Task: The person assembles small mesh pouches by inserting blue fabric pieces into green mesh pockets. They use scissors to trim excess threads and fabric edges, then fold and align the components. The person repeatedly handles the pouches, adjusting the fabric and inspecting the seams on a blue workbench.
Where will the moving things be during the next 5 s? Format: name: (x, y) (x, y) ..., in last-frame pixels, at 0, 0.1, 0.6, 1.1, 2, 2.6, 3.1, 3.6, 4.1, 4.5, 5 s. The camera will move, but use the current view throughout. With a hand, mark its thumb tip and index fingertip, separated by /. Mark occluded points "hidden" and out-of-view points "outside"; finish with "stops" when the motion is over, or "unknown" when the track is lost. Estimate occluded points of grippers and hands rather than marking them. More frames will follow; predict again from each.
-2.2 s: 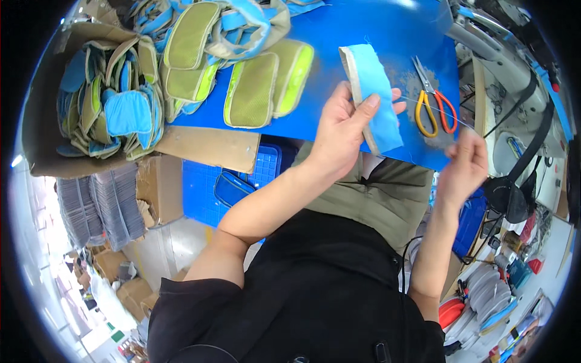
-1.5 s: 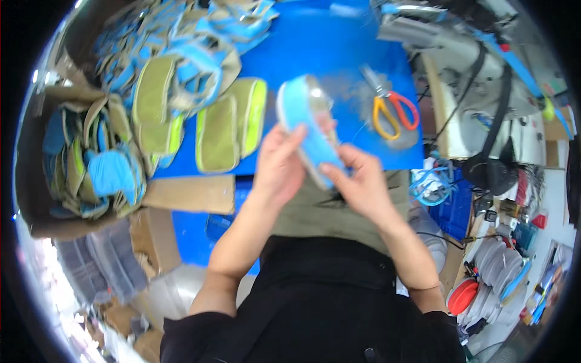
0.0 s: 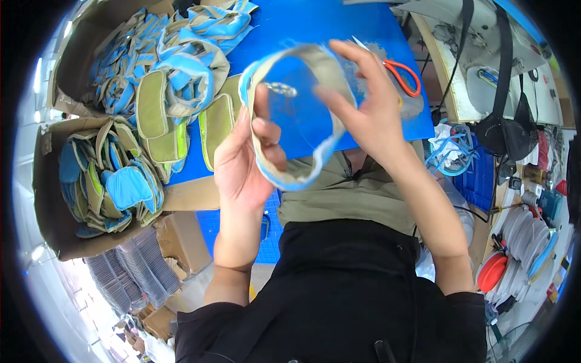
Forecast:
blue and beige zippered fabric loop: (295, 116) (312, 134) (322, 139) (299, 130) (290, 123) (282, 127) (282, 137) (272, 145) (290, 135) (291, 132) (296, 129)
left hand: (235, 122)/(251, 84) (239, 128)/(260, 91) (261, 113)/(284, 95) (248, 112)/(259, 102) (247, 111)/(263, 94) (235, 109)/(247, 97) (236, 108)/(241, 99) (203, 103)/(215, 85) (195, 112)/(193, 87) (190, 115)/(191, 85) (212, 105)/(231, 85)
right hand: (321, 91)/(332, 59) (312, 82)/(321, 50) (322, 97)/(318, 99) (399, 52)/(386, 53) (310, 147)/(314, 125) (371, 84)/(373, 71) (300, 196)/(308, 183) (326, 220)/(339, 212) (374, 189)/(381, 183) (371, 184)/(378, 179) (366, 183)/(374, 177)

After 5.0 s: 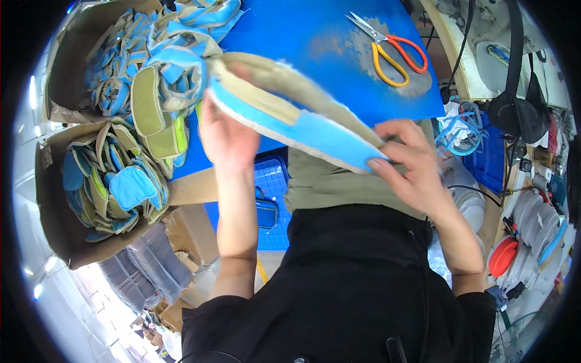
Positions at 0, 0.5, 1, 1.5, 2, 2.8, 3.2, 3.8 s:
blue and beige zippered fabric loop: (295, 113) (312, 121) (297, 115) (293, 118) (295, 101) (285, 100) (288, 109) (287, 126)
left hand: (205, 96)/(222, 72) (250, 76)/(265, 72) (218, 71)/(231, 58) (201, 77)/(217, 58) (287, 120)/(314, 108) (250, 94)/(267, 82) (263, 101)/(268, 77) (283, 168)/(295, 114)
right hand: (374, 167)/(383, 160) (356, 176)/(365, 169) (379, 181)/(388, 172) (380, 177)/(393, 173) (325, 143)/(339, 138) (311, 131)/(307, 100) (318, 131)/(323, 118) (333, 138)/(331, 132)

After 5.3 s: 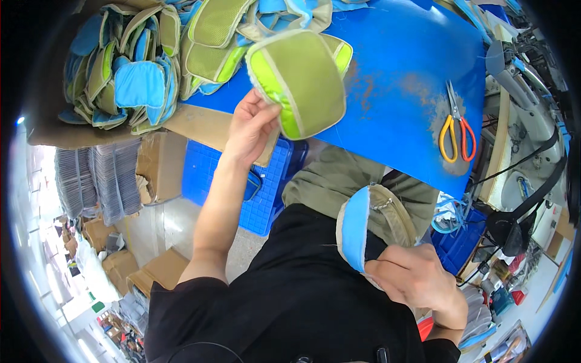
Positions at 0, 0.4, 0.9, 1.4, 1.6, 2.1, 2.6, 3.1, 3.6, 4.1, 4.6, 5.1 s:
blue and beige zippered fabric loop: (372, 227) (369, 222) (377, 219) (405, 187) (403, 198) (409, 192) (404, 192) (388, 186) (389, 190) (412, 193) (430, 219) (407, 171)
green mesh pouch panel: (298, 83) (338, 87) (397, 106) (429, 129) (431, 152) (438, 146) (419, 148) (391, 142) (385, 137) (444, 133) (449, 145) (444, 138)
green mesh pouch panel: (339, 54) (339, 54) (339, 54) (339, 54) (339, 54) (339, 54) (312, 84) (300, 66) (318, 53) (333, 53) stops
left hand: (278, 105)/(279, 87) (312, 102)/(307, 71) (361, 123)/(357, 68) (382, 140)/(387, 131) (398, 152)/(402, 164) (387, 129)/(386, 131) (300, 91)/(296, 80) (247, 62)/(259, 51) (277, 37)/(276, 31) (400, 163)/(406, 181) (420, 201)/(434, 237) (383, 152)/(386, 136)
right hand: (375, 275)/(372, 270) (370, 263)/(367, 257) (411, 224)/(416, 214) (425, 189)/(433, 183) (412, 212)/(422, 205) (425, 201)/(435, 197) (418, 196)/(425, 191) (400, 187)/(406, 183) (400, 189)/(404, 184) (450, 187)/(443, 188) (470, 192)/(458, 171) (444, 192)/(451, 185)

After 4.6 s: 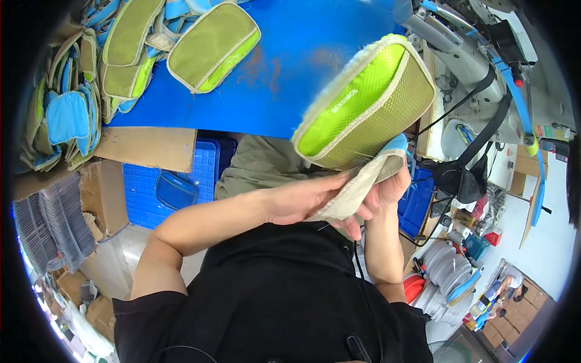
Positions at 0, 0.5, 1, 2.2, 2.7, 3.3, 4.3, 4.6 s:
blue and beige zippered fabric loop: (363, 184) (317, 140) (315, 145) (320, 151) (323, 156) (324, 166) (282, 232) (320, 173)
green mesh pouch panel: (365, 104) (348, 95) (330, 96) (335, 123) (332, 116) (338, 105) (305, 145) (336, 104)
left hand: (344, 168)/(372, 202) (287, 125)/(289, 108) (318, 134)/(310, 135) (311, 130)/(307, 122) (310, 137)/(305, 133) (299, 149)/(305, 155) (277, 188)/(259, 186) (334, 101)/(326, 71)
right hand: (401, 148)/(384, 129) (369, 153)/(374, 143) (346, 156)/(355, 146) (355, 161)/(363, 155) (354, 162)/(372, 166) (352, 169)/(375, 179) (335, 227)/(335, 202) (366, 166)/(346, 126)

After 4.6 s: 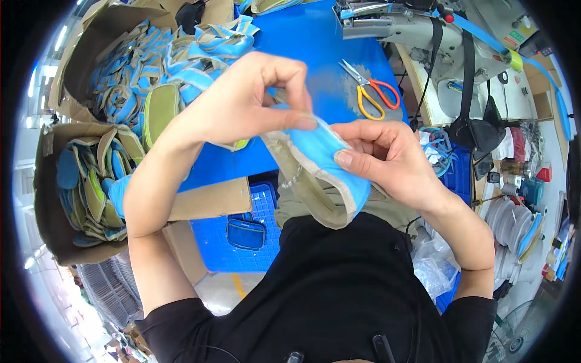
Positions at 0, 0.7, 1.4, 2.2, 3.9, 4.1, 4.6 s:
blue and beige zippered fabric loop: (320, 172) (327, 60) (325, 59) (325, 47) (338, 20) stops
green mesh pouch panel: (313, 127) (358, 77) (355, 73) (349, 71) (353, 50) stops
left hand: (306, 128)/(290, 116) (330, 16)/(338, 1) (322, 15)/outside outside outside (370, 105)/(385, 94) outside
right hand: (339, 156)/(323, 137) (356, 44)/(339, 36) (355, 38)/(340, 31) (351, 29)/(342, 26) (388, 55)/(382, 52) (394, 51)/(386, 46) (364, 42)/(376, 35)

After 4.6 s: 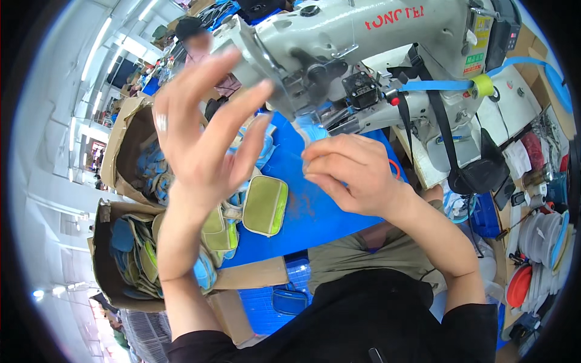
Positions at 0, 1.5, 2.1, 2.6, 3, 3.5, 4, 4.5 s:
scissors with red and yellow handles: (392, 168) (392, 168) (392, 168) (392, 168) (368, 172) (354, 231) (341, 208) (360, 220)
left hand: (246, 113)/(259, 95) (294, 92)/(275, 98) (301, 123)/(297, 129) (329, 191)/(335, 187) (306, 166)/(308, 162) (296, 164)/(300, 159) (299, 173)/(304, 168) (319, 212)/(307, 217)
right hand: (313, 178)/(316, 173) (331, 139)/(335, 138) (312, 156)/(312, 154) (380, 179)/(370, 183) (378, 188)/(379, 168) (370, 240)/(339, 231) (370, 207)/(319, 213) (360, 235)/(363, 210)

